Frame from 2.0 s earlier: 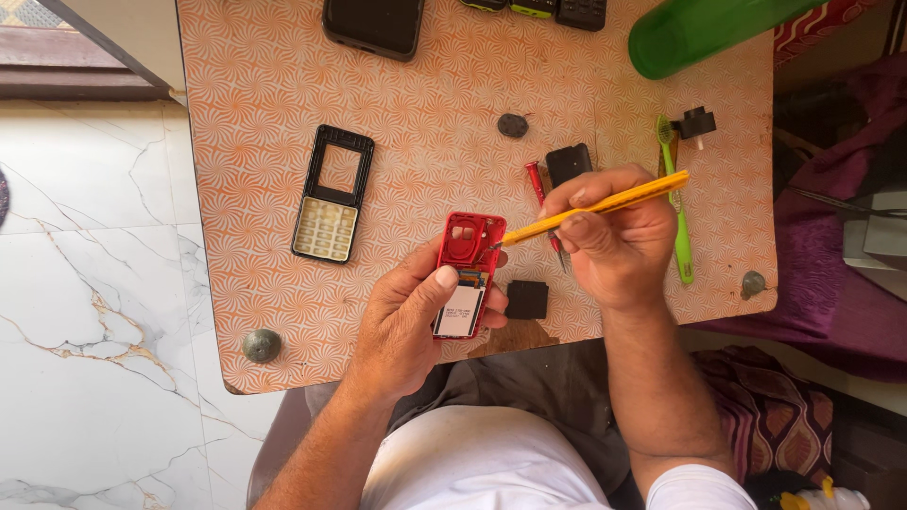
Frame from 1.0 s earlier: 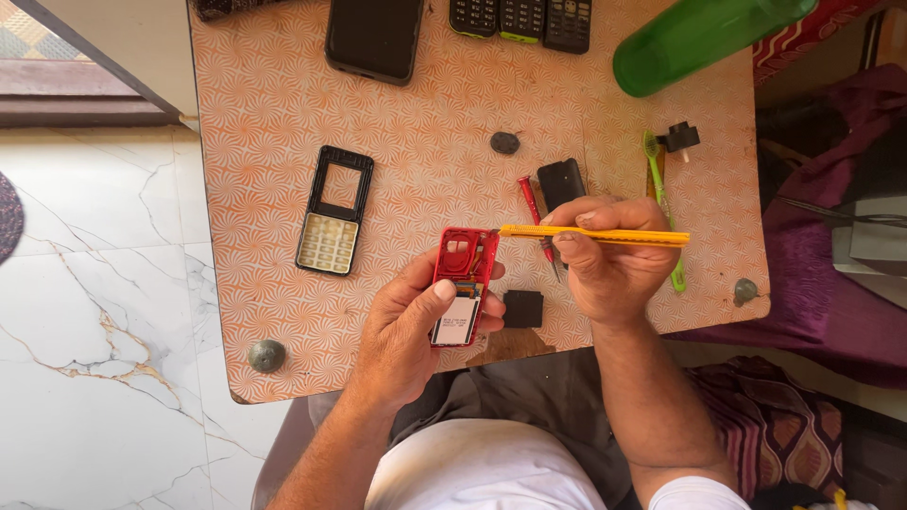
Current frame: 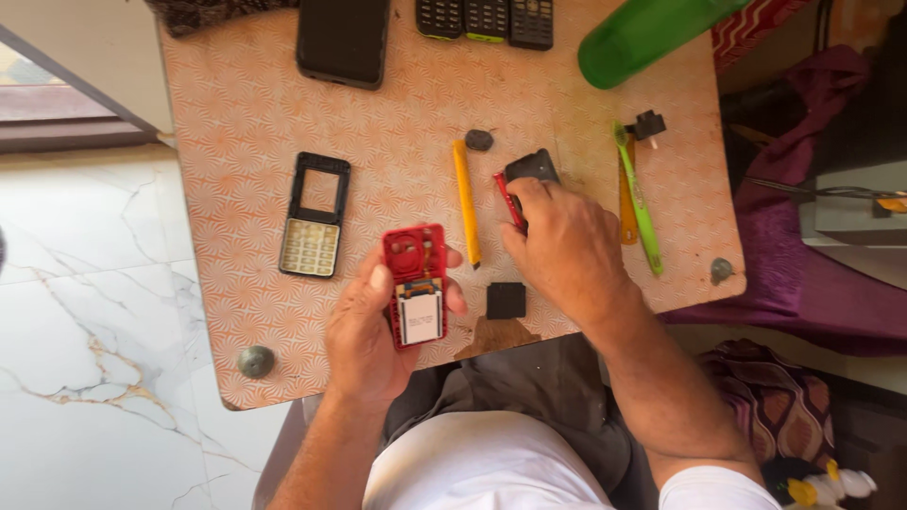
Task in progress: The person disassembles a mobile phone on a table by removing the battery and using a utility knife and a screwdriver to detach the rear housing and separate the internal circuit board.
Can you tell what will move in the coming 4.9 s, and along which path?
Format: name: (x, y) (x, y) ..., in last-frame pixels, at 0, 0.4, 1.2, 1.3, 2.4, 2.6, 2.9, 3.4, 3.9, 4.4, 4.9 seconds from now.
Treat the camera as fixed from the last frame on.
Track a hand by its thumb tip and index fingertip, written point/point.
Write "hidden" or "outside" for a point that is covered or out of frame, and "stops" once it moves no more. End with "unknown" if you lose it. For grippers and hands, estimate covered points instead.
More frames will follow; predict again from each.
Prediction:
red precision screwdriver: (512, 210) (515, 209) (540, 193) (535, 190) (542, 193) (545, 194) (541, 196) (539, 197) (540, 197) (548, 199) (549, 202)
red phone housing: (417, 285) (419, 290) (441, 294) stops
phone circuit board with display: (419, 312) (421, 316) (436, 321) stops
left hand: (374, 267)/(424, 234) (381, 272)/(429, 243) (412, 285)/(459, 256) (411, 286)/(458, 257) (415, 293)/(459, 262) (416, 289)/(463, 262) (410, 291)/(459, 266) (410, 284)/(457, 262) (412, 286)/(457, 261) stops
right hand: (506, 225)/(517, 191) (511, 217)/(516, 179) (554, 190)/(541, 172) (544, 191)/(536, 170) (551, 194)/(543, 173) (560, 199)/(548, 183) (541, 196)/(538, 181) (544, 199)/(538, 183) (544, 196)/(538, 183) (551, 200)/(545, 184) (553, 204)/(548, 190)

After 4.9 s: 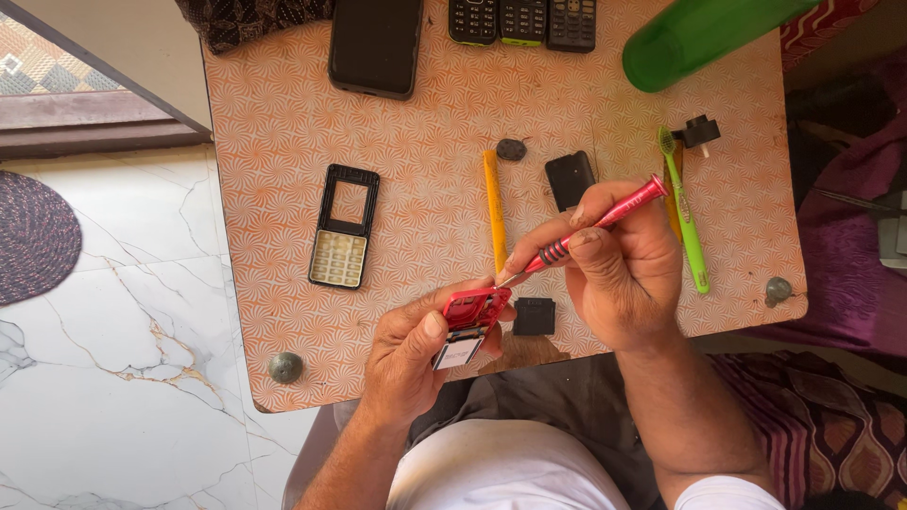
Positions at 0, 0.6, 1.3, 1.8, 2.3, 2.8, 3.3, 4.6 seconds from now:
red precision screwdriver: (584, 234) (584, 235) (574, 233) (563, 231) (704, 212) (682, 207) (627, 212) (626, 237)
red phone housing: (468, 323) (468, 322) (466, 321) (463, 319) (459, 314) (449, 311) (451, 303) (443, 297)
phone circuit board with display: (459, 347) (458, 347) (458, 346) (457, 346) (454, 343) (452, 338) (448, 331) (443, 327)
left hand: (436, 319)/(485, 286) (436, 315)/(483, 283) (432, 311)/(484, 283) (431, 307)/(481, 281) (424, 299)/(476, 273) (411, 290)/(455, 270) (412, 280)/(449, 276) (407, 282)/(448, 261)
right hand: (588, 238)/(584, 220) (583, 240)/(584, 219) (579, 231)/(577, 217) (562, 233)/(561, 217) (710, 219)/(703, 205) (667, 207)/(680, 190) (626, 204)/(643, 202) (479, 352)/(486, 320)

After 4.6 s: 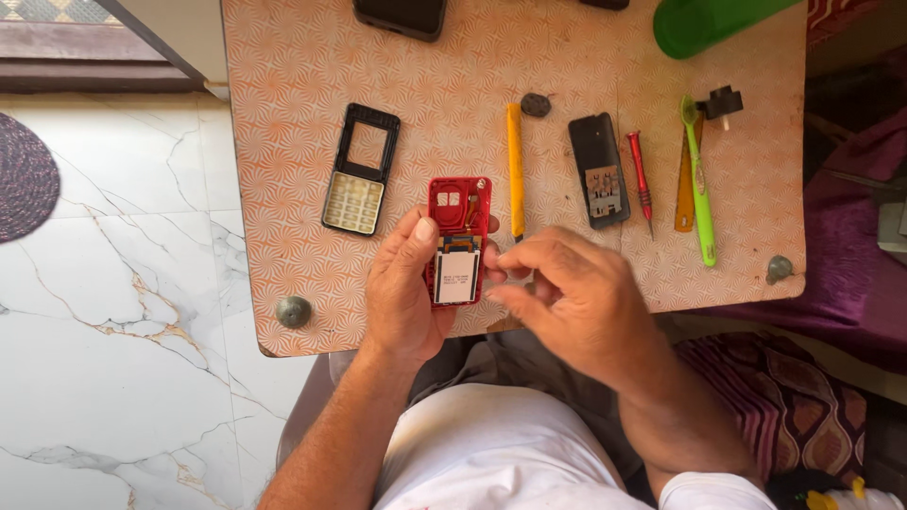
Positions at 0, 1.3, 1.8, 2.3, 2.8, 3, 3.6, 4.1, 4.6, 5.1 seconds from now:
yellow utility knife: (514, 170) (527, 159) (515, 260) (489, 262) (521, 265) (534, 268) (586, 216) (587, 201) (583, 218) (600, 219)
red phone housing: (458, 241) (444, 238) (441, 229) (439, 215) (440, 223) (437, 220) (442, 225) (443, 231) (389, 235) (394, 226)
phone circuit board with display: (456, 271) (448, 268) (451, 262) (456, 254) (465, 252) (469, 245) (516, 248) (545, 239) (514, 237) (519, 240)
left hand: (424, 222)/(463, 205) (406, 222)/(453, 210) (412, 228)/(447, 204) (418, 232)/(437, 237) (422, 232)/(435, 239) (421, 238)/(430, 243) (415, 225)/(433, 231) (406, 220)/(437, 230) (353, 222)/(385, 217) (392, 203)/(384, 204)
right hand: (494, 294)/(505, 259) (517, 202)/(523, 137) (468, 276)/(494, 250) (439, 281)/(478, 244) (447, 271)/(480, 240) (455, 273)/(487, 239) (538, 253)/(523, 213) (588, 232)/(521, 234) (533, 228)/(523, 222) (542, 246)/(546, 225)

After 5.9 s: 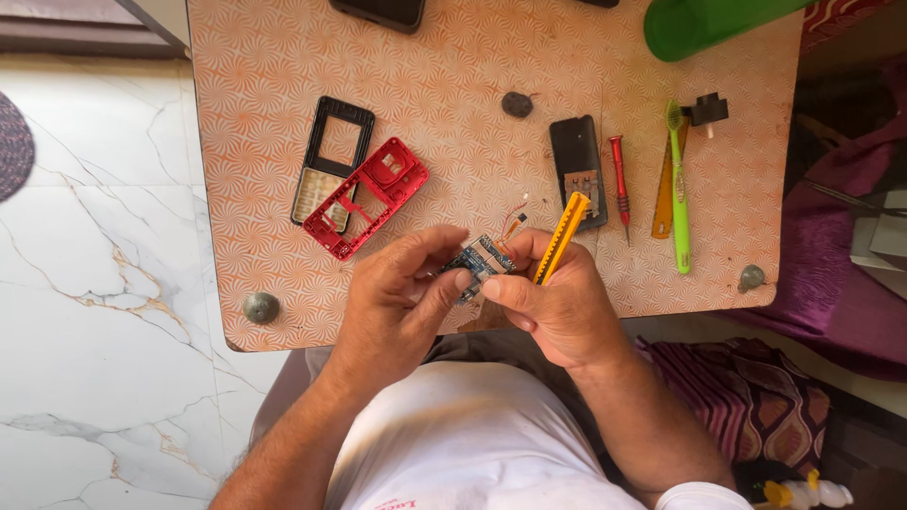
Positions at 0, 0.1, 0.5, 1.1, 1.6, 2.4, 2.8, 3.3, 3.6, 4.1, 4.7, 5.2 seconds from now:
yellow utility knife: (554, 251) (555, 253) (584, 248) (581, 242) (610, 234) (576, 249) (591, 246) (591, 244) (590, 248) (615, 145) (550, 58) (614, 149)
phone circuit board with display: (480, 266) (480, 269) (473, 267) (480, 278) (473, 287) (477, 289) (480, 286) (480, 286) (478, 288) (457, 273) (462, 259) (451, 263)
small black oval speaker: (517, 105) (517, 105) (517, 105) (517, 105) (517, 105) (517, 105) (517, 105) (517, 105) (517, 105) (517, 105) (519, 92) (522, 195)
left hand: (466, 277)/(463, 237) (467, 281)/(467, 248) (456, 276)/(460, 244) (463, 286)/(466, 257) (459, 294)/(462, 263) (465, 295)/(466, 265) (466, 294)/(467, 262) (469, 294)/(469, 262) (468, 295)/(469, 263) (444, 283)/(444, 240) (450, 273)/(444, 231) (436, 269)/(445, 248)
right hand: (494, 286)/(500, 267) (496, 284)/(499, 263) (543, 261)/(526, 251) (530, 251)/(525, 227) (558, 231)/(555, 214) (522, 284)/(516, 207) (531, 266)/(527, 216) (528, 269)/(527, 212) (525, 271)/(524, 212) (580, 149)/(587, 122) (518, 108)/(516, 83) (547, 203)/(526, 166)

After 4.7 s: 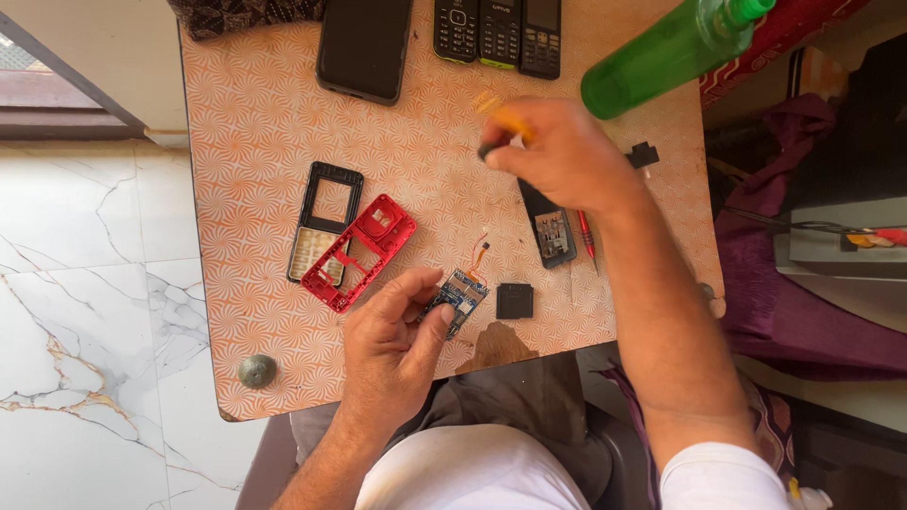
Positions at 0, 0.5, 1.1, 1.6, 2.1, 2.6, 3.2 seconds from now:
yellow utility knife: (513, 123) (579, 194) (566, 266) (561, 275) (596, 284) (597, 276) (591, 268)
small black oval speaker: (489, 152) (507, 239) (487, 285) (481, 293) (521, 301) (514, 290) (511, 290)
left hand: (446, 314)/(437, 276) (435, 312)/(442, 291) (467, 325)/(459, 301) (452, 310)/(454, 305) (450, 318)/(447, 301) stops
right hand: (490, 165)/(486, 144) (530, 243)/(507, 213) (500, 291)/(498, 265) (493, 300)/(498, 272) (534, 306)/(537, 289) (528, 290)/(533, 281) (525, 288)/(528, 279)

